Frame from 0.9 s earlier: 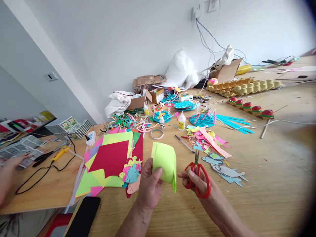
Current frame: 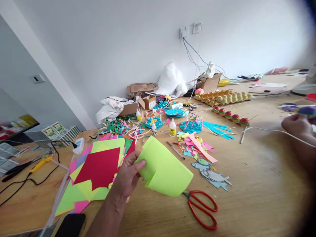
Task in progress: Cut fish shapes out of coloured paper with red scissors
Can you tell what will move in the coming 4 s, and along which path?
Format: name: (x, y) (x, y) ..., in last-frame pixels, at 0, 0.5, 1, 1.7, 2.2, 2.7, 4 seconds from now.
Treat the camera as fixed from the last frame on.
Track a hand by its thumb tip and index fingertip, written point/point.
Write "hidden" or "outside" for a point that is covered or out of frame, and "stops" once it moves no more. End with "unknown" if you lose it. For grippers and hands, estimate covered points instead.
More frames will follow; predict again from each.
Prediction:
lime green paper sheet: (164, 169) (165, 176) (164, 177) (164, 174) (162, 175) (160, 171) (158, 164)
left hand: (146, 161)/(145, 159) (147, 165)/(146, 163) (147, 162)/(147, 159) (151, 161)/(153, 158) (147, 162)/(141, 151) (147, 168)/(149, 158) (144, 168)/(148, 167)

